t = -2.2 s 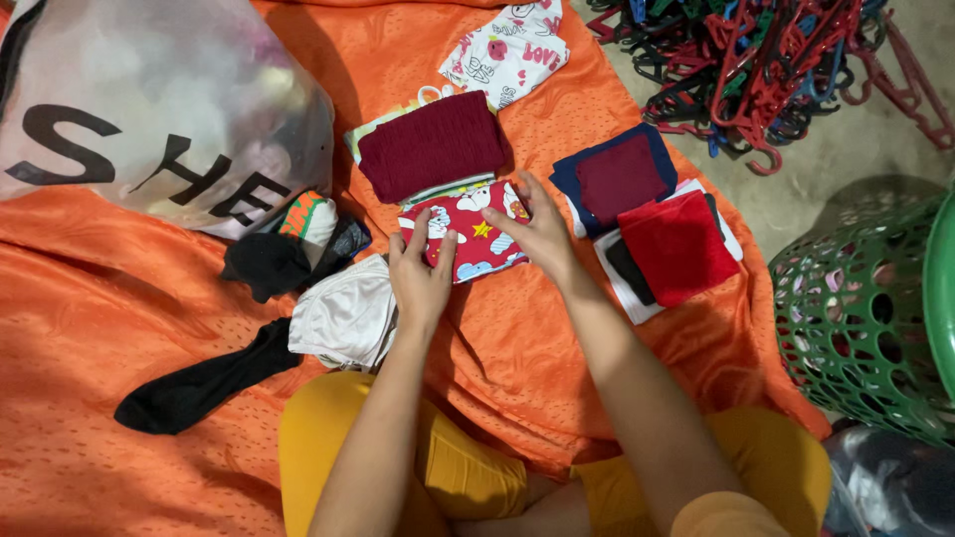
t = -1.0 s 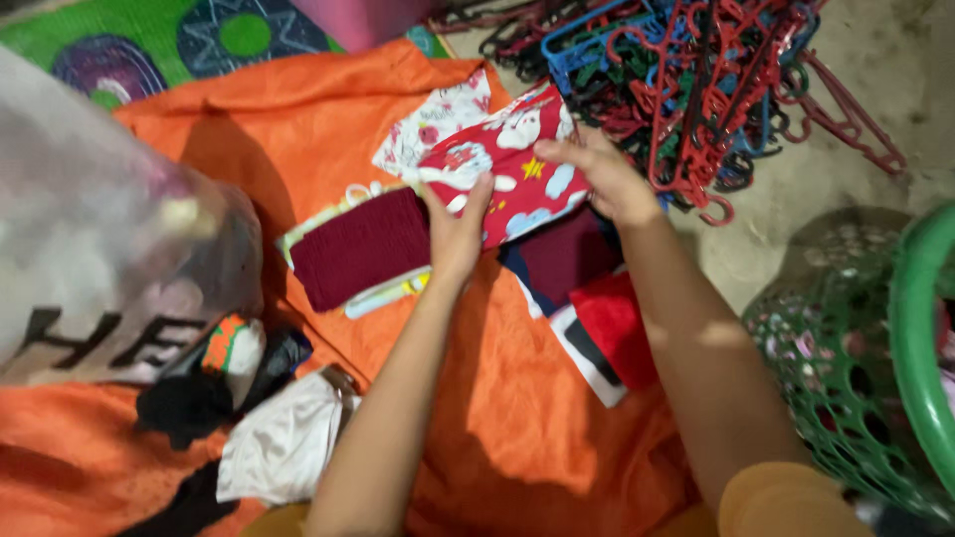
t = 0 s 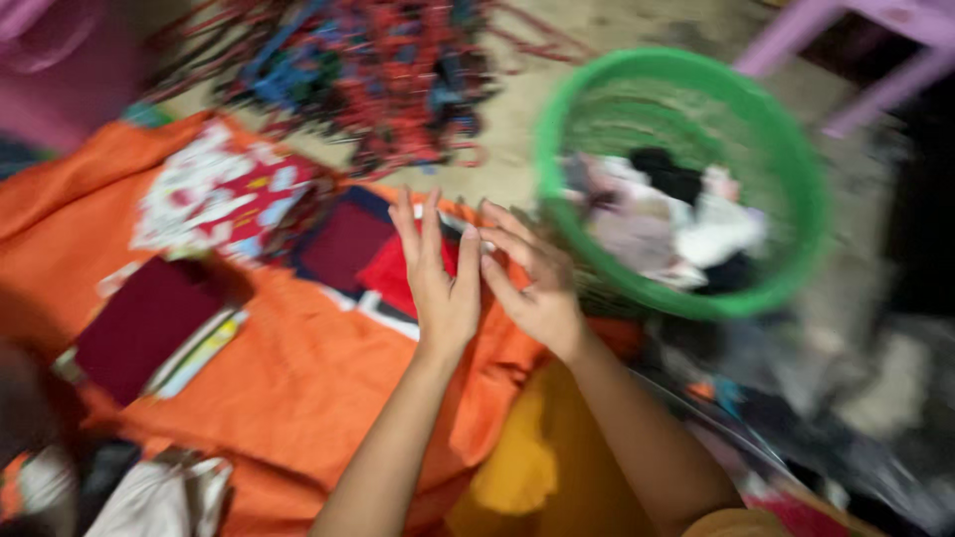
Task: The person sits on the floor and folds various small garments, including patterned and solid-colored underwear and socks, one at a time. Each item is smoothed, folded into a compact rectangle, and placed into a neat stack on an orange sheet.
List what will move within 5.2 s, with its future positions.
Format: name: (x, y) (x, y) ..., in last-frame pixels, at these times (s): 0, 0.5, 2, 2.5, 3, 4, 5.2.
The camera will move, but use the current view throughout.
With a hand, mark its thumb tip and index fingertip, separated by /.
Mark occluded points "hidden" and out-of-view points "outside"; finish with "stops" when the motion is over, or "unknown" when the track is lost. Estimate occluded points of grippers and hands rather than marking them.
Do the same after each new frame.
white plaid pants: (716, 231) (720, 247) (430, 415) (355, 473) outside outside (358, 519)
left hand: (473, 232)/(435, 190) (671, 284)/(643, 267) (367, 423)/(390, 436) (329, 495)/(272, 468) (362, 503)/(362, 485) outside/(315, 501) (343, 526)/(363, 458)
right hand: (485, 261)/(483, 229) (743, 221)/(739, 199) (449, 440)/(463, 330) (420, 415)/(422, 354) (393, 464)/(405, 407) (386, 490)/(361, 506) (259, 483)/(234, 455)

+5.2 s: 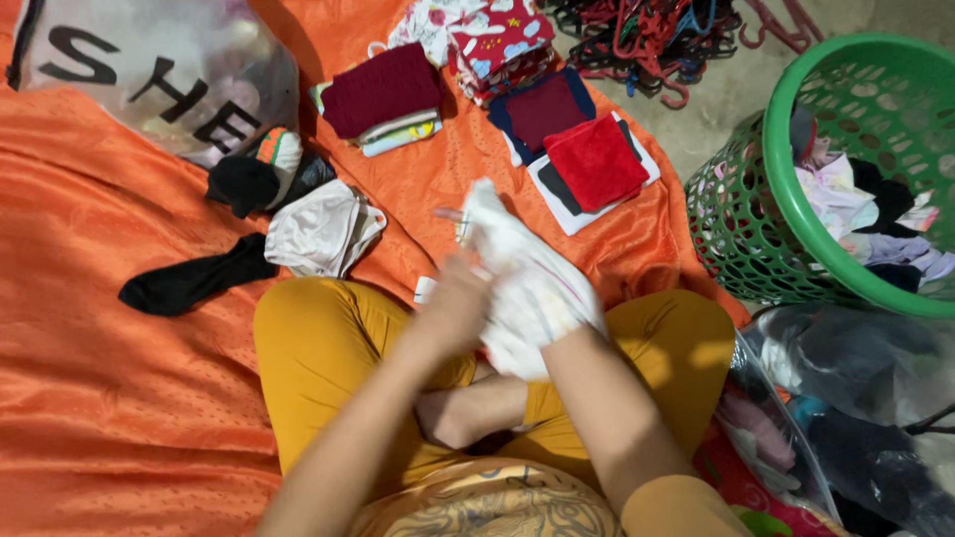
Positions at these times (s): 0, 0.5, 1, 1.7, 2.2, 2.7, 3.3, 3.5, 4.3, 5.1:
white plaid pants: (519, 283) (485, 237) (439, 249) (530, 322) (469, 291) (457, 249) (457, 227) (480, 229) (554, 211) (585, 156)
left hand: (480, 304)/(520, 265) (328, 228)/(321, 186) (328, 183)/(351, 193) (607, 369)/(632, 380) (420, 231)/(417, 253) (298, 184)/(323, 189) (433, 222)/(439, 214) (411, 256)/(414, 208) (514, 310)/(541, 281) (478, 197)/(455, 180)
right hand: (445, 240)/(438, 215) (649, 259)/(640, 233) (645, 261)/(652, 248) (438, 249)/(424, 235) (457, 285)/(440, 262) (710, 246)/(725, 226) (511, 231)/(489, 223) (586, 204)/(559, 211) (605, 200)/(595, 123) (699, 138)/(703, 129)

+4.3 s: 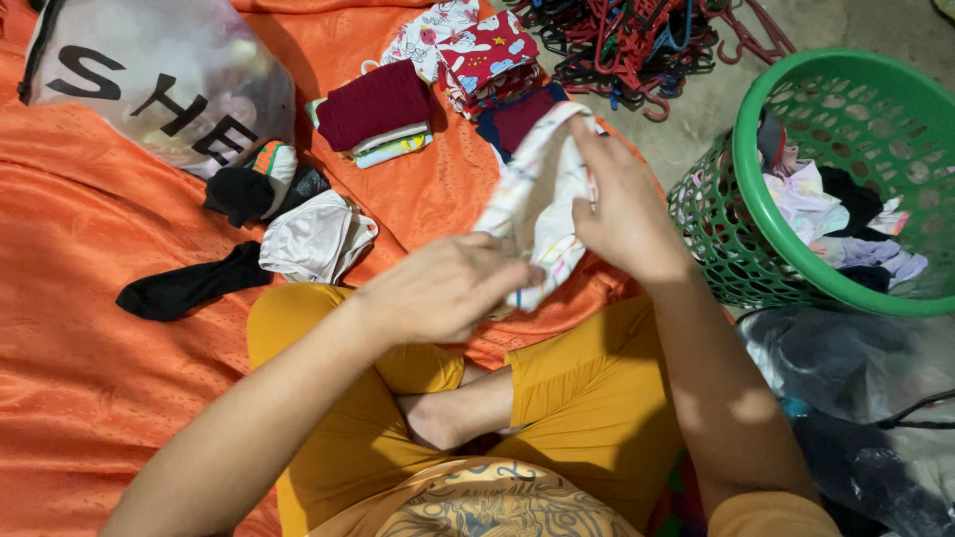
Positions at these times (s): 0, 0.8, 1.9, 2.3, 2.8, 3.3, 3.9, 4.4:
white plaid pants: (537, 209) (562, 153) (545, 213) (508, 203) (463, 234) (470, 191) (443, 199) (449, 145)
left hand: (499, 304)/(525, 276) (458, 191)/(437, 174) (453, 194)/(508, 190) (501, 194)/(529, 169) (409, 224)/(479, 187) (371, 179)/(429, 139) (337, 167)/(402, 137) (368, 174)/(405, 153)
right hand: (587, 199)/(576, 125) (672, 138)/(675, 129) (650, 162)/(672, 153) (505, 241)/(522, 231) (534, 221)/(518, 208) (547, 182)/(544, 149) (525, 220)/(526, 202) (526, 156)/(527, 146)

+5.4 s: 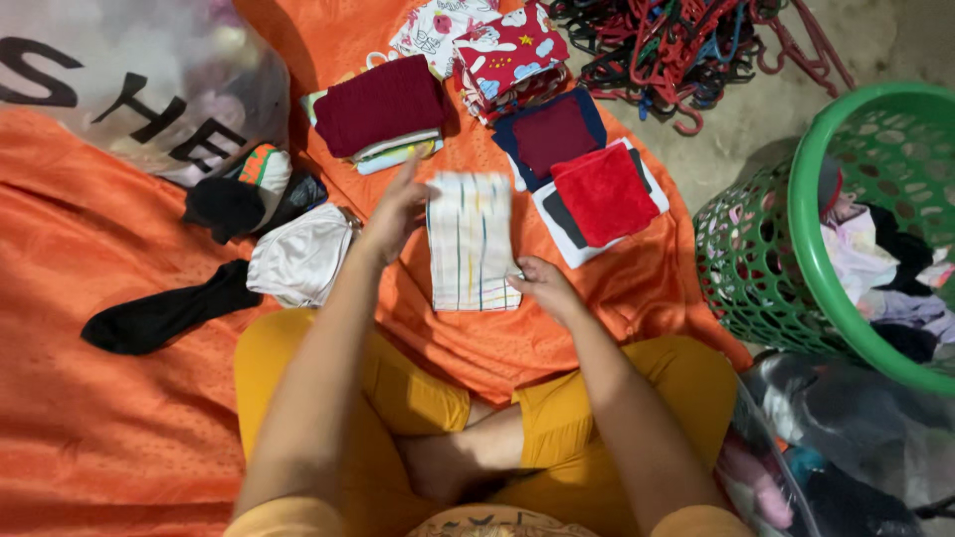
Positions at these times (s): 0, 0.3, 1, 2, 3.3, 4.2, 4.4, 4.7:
white plaid pants: (472, 242) (474, 226) (474, 233) (474, 249) (485, 225) (588, 114) (593, 111) (576, 121)
left hand: (436, 200)/(434, 180) (460, 257)/(439, 218) (450, 258)/(429, 240) (446, 298)/(456, 296) (451, 254)/(447, 222) (537, 134)/(568, 107) (552, 118)/(582, 100) (543, 122)/(566, 111)
right hand: (510, 280)/(506, 267) (511, 265)/(510, 258) (496, 235)/(509, 215) (507, 299)/(497, 294) (462, 285)/(461, 236) (620, 167)/(620, 151) (597, 191)/(607, 167) (576, 223)/(599, 168)

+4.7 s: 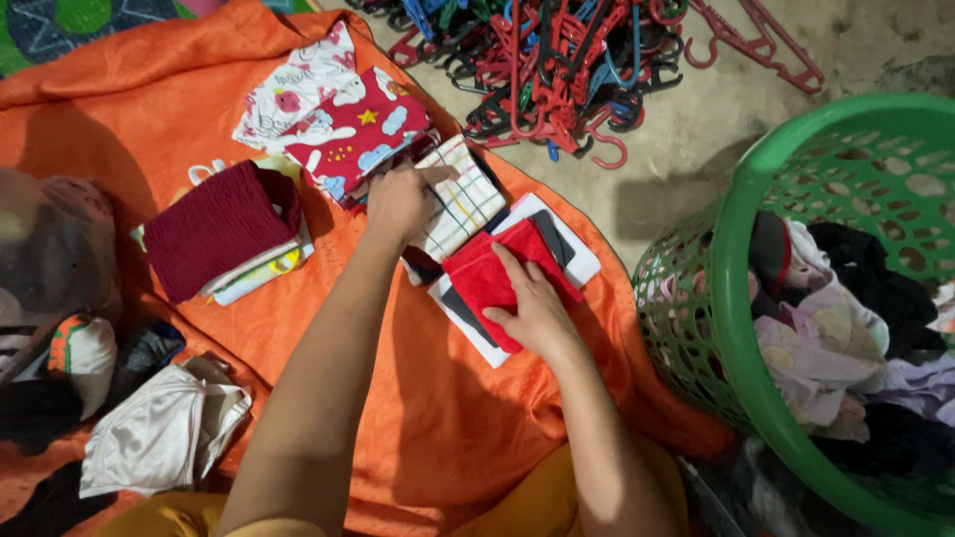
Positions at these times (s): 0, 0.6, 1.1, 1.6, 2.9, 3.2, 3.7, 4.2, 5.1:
pink patterned shorts: (818, 348) (818, 348) (846, 340) (930, 426) outside outside outside (448, 473) (342, 430)
left hand: (425, 195)/(450, 175) (488, 262)/(499, 214) (840, 458)/(848, 403) (818, 454)/(858, 367) outside/(400, 497) outside outside/(328, 493) outside/(374, 519) (327, 426)/(316, 407)
right hand: (488, 315)/(501, 243) (482, 303)/(488, 266) (812, 374)/(838, 334) (897, 452)/(914, 463) outside/(439, 529) outside (521, 515)/(523, 518) (546, 465)/(547, 406) outside

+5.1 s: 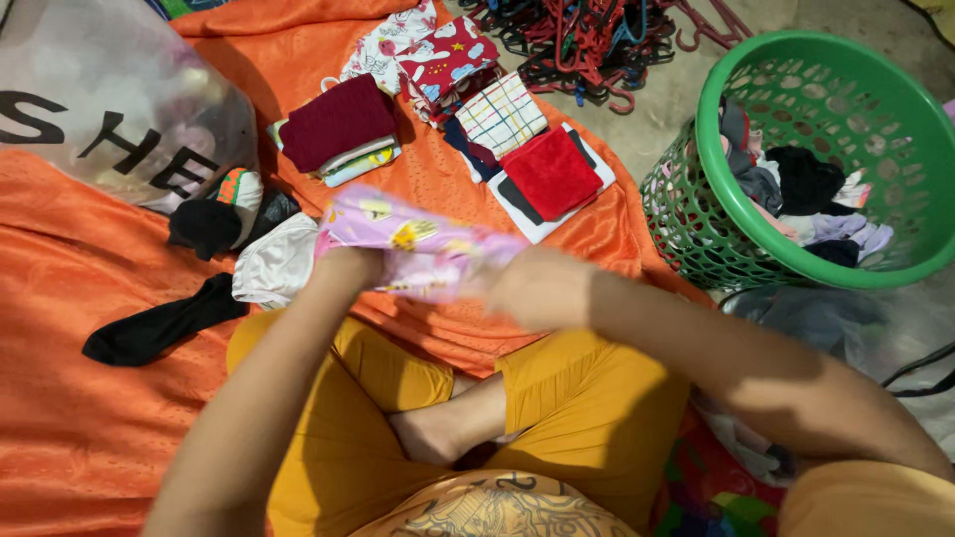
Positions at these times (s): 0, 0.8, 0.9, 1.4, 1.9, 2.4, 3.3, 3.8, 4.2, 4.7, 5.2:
pink patterned shorts: (418, 246) (484, 275) (487, 254) (493, 224) (494, 235) (494, 232) (483, 209) (448, 239) (446, 256) (432, 271) (435, 260)
left hand: (392, 280)/(381, 275) (443, 269)/(410, 287) (440, 257)/(423, 248) (426, 239)/(424, 219) (455, 225)/(448, 215) (468, 227)/(447, 201) (479, 238)/(495, 215) (418, 257)/(471, 216) (410, 278)/(472, 241) (422, 257)/(425, 248) (350, 247)/(368, 233)
right hand: (502, 313)/(487, 311) (548, 257)/(544, 248) (557, 242)/(547, 224) (558, 211)/(569, 191) (582, 170)/(577, 142) (598, 174)/(592, 168) (460, 282)/(460, 269) (517, 243)/(500, 249) (502, 238)/(492, 212) (506, 234)/(485, 216) (519, 258)/(510, 231)

